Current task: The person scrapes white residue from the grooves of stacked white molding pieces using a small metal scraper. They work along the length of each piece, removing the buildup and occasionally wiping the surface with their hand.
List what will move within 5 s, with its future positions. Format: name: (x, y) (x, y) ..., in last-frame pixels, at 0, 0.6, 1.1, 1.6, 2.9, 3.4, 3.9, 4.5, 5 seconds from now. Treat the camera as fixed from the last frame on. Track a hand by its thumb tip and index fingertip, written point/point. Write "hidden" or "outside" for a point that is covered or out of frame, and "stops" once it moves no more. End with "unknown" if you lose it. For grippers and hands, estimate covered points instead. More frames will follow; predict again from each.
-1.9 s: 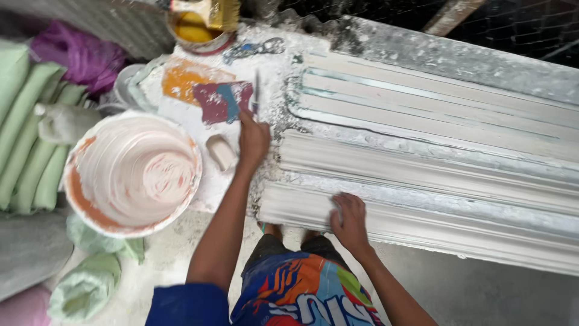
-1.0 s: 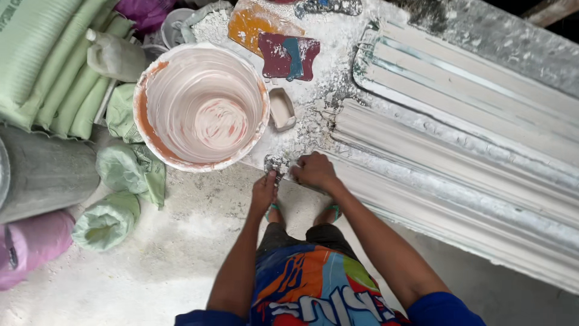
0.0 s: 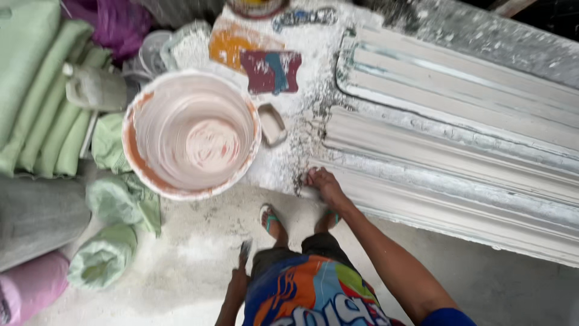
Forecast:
small metal scraper with purple handle: (243, 260) (293, 197) (293, 192) (293, 194) (294, 188) stops
left hand: (250, 276)/(241, 253) (286, 218)/(288, 201) (289, 210)/(289, 199) (284, 212)/(288, 197) (288, 208)/(295, 187) (292, 206)/(295, 193) (294, 204)/(294, 189) (289, 208)/(289, 188) (289, 205)/(293, 189)
right hand: (309, 171)/(312, 184) (311, 164)/(300, 170) (310, 160)/(298, 170) (307, 166)/(298, 172) (325, 177)/(317, 167) (324, 175)/(317, 168) (316, 172)/(321, 171) stops

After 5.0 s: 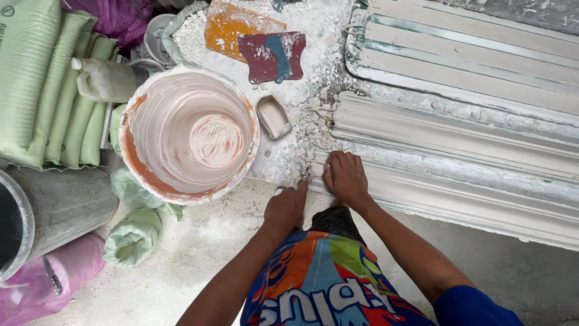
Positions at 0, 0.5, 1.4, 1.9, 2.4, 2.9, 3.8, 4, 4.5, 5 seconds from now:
small metal scraper with purple handle: (303, 180) hidden hidden hidden (364, 168) (398, 180) (410, 177) (382, 169) (353, 163) (372, 168)
left hand: (296, 199)/(300, 183) (307, 178)/(306, 173) (329, 175)/(323, 173) (304, 164)/(305, 160) (369, 173)/(360, 161) (379, 195)/(381, 174) (387, 179)/(386, 174) (366, 172)/(365, 170) (335, 168)/(335, 159) (350, 171)/(350, 163)
right hand: (325, 165)/(331, 165) (323, 165)/(329, 164) (328, 162)/(334, 170) (328, 164)/(334, 171) (365, 206)/(371, 165) (414, 192)/(402, 178) (425, 184)/(410, 174) (400, 176)/(387, 167) (373, 170)/(358, 159) (386, 175)/(373, 166)

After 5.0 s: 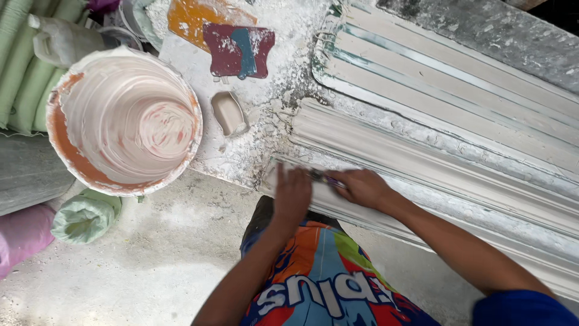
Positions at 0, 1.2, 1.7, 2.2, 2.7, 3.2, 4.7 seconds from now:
small metal scraper with purple handle: (324, 178) (321, 157) (303, 170) (343, 181) (357, 186) (416, 205) outside
left hand: (303, 178)/(304, 171) (309, 175)/(316, 163) (286, 168)/(305, 168) (346, 188)/(349, 176) (352, 186)/(359, 185) (411, 208)/(415, 205) outside
right hand: (336, 188)/(326, 177) (338, 225)/(340, 202) (449, 242)/(486, 256) (451, 243)/(486, 257) (445, 243)/(484, 257) (441, 245)/(486, 256) outside

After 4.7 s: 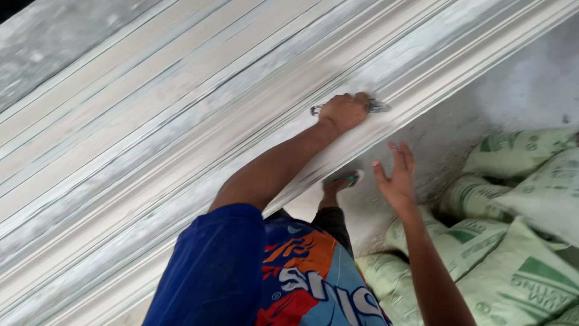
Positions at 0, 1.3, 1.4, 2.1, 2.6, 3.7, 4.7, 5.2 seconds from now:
small metal scraper with purple handle: (360, 107) outside outside outside outside outside outside outside
left hand: (358, 108)/(357, 103) outside outside outside outside outside outside outside
right hand: (374, 164)/(390, 144) outside outside outside outside outside outside outside

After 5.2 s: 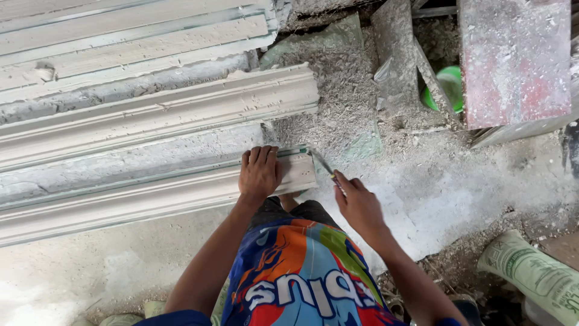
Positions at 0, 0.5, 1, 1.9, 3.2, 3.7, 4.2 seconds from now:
small metal scraper with purple handle: (331, 174) (302, 160) (352, 167) (343, 141) (336, 96) (353, 88) (344, 92)
left hand: (275, 160)/(276, 148) (274, 159)/(275, 147) (271, 160)/(272, 149) (244, 73)/(238, 58) (242, 76)/(242, 63) stops
right hand: (336, 190)/(335, 173) (309, 180)/(307, 167) (356, 186)/(357, 170) (341, 145)/(339, 131) (338, 107)/(335, 95) (356, 98)/(354, 86) (345, 102)/(341, 92)

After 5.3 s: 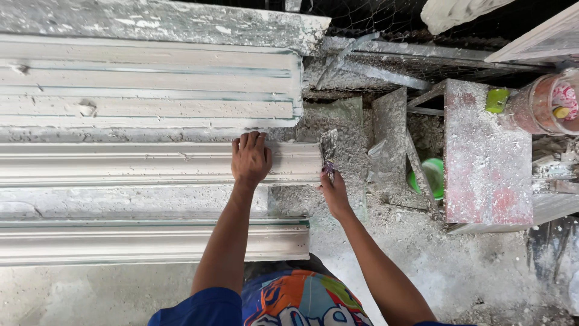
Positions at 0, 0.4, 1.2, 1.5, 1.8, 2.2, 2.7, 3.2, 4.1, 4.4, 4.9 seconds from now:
small metal scraper with purple handle: (328, 159) (337, 173) (301, 100) (299, 112) (300, 94) (304, 113) (330, 125) (313, 74) (346, 196) (278, 251) (194, 293)
left hand: (264, 148)/(264, 136) (266, 161)/(267, 142) (294, 96)/(298, 90) (295, 108)/(299, 102) (294, 90)/(299, 83) (297, 110)/(304, 101) (256, 84)/(259, 66) (253, 88)/(253, 71) (256, 110)/(261, 96) (275, 271)/(286, 263) (186, 318)/(187, 301)
right hand: (322, 172)/(325, 169) (331, 186)/(329, 185) (300, 100)/(300, 98) (297, 117)/(301, 117) (298, 102)/(300, 101) (305, 120)/(307, 118) (329, 140)/(336, 131) (314, 87)/(317, 76) (331, 219)/(344, 207) (261, 305)/(282, 261) (287, 297)/(283, 276)

